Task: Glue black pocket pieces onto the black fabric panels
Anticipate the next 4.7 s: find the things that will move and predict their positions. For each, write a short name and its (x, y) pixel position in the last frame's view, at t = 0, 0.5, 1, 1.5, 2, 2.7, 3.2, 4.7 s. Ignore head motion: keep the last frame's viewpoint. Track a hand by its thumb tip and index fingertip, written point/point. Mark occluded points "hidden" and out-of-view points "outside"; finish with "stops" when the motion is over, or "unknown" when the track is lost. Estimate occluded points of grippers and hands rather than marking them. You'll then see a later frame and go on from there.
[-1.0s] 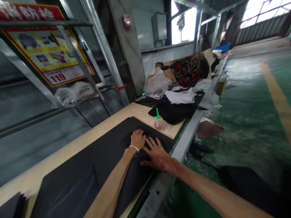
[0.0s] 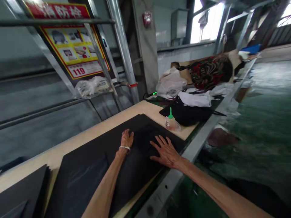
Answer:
black fabric pocket piece: (150, 143) (151, 144) (153, 141) (153, 141) (153, 142) (153, 142) (153, 142) (156, 148)
left hand: (132, 133)/(131, 130) (143, 137)/(143, 133) (153, 135)/(148, 130) (149, 137)/(142, 131) (147, 142)/(140, 136) (144, 146)/(139, 137) (146, 143)/(141, 136) (138, 134)/(134, 131)
right hand: (150, 158)/(151, 142) (150, 158)/(151, 142) (151, 157)/(151, 142) (151, 157)/(151, 141) (151, 157)/(151, 142) (138, 144)/(137, 137) (143, 129)/(147, 123) (172, 132)/(171, 131)

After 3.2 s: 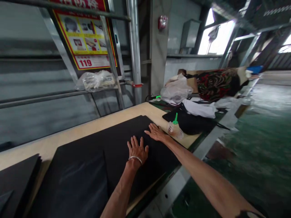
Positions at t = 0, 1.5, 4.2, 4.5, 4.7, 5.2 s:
large black fabric panel: (115, 156) (115, 156) (114, 171) (115, 171) (116, 167) (110, 169)
black fabric pocket piece: (154, 145) (157, 153) stops
left hand: (146, 146)/(141, 138) (140, 135)/(135, 132) unknown
right hand: (145, 131)/(149, 125) (176, 138)/(174, 137) (199, 157)/(194, 155) (197, 171)/(194, 173) (193, 171)/(192, 172) (191, 172)/(192, 172)

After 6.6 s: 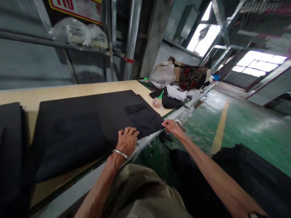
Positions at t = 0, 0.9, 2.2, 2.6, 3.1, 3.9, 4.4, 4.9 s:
black fabric pocket piece: (143, 117) (143, 118) (145, 118) (146, 118) (146, 118) (146, 117) (150, 117) (150, 117)
left hand: (135, 138)/(140, 133) (135, 138)/(140, 133) (136, 137)/(140, 133) (136, 138)/(140, 133) (135, 137)/(140, 134) (135, 138)/(140, 134) (152, 117)/(149, 115) (148, 110)/(143, 105)
right hand: (161, 123)/(163, 126) (163, 125)/(165, 125) (163, 119)/(161, 114) (166, 124)/(165, 120) (164, 125)/(163, 121) (143, 129)/(142, 120) stops

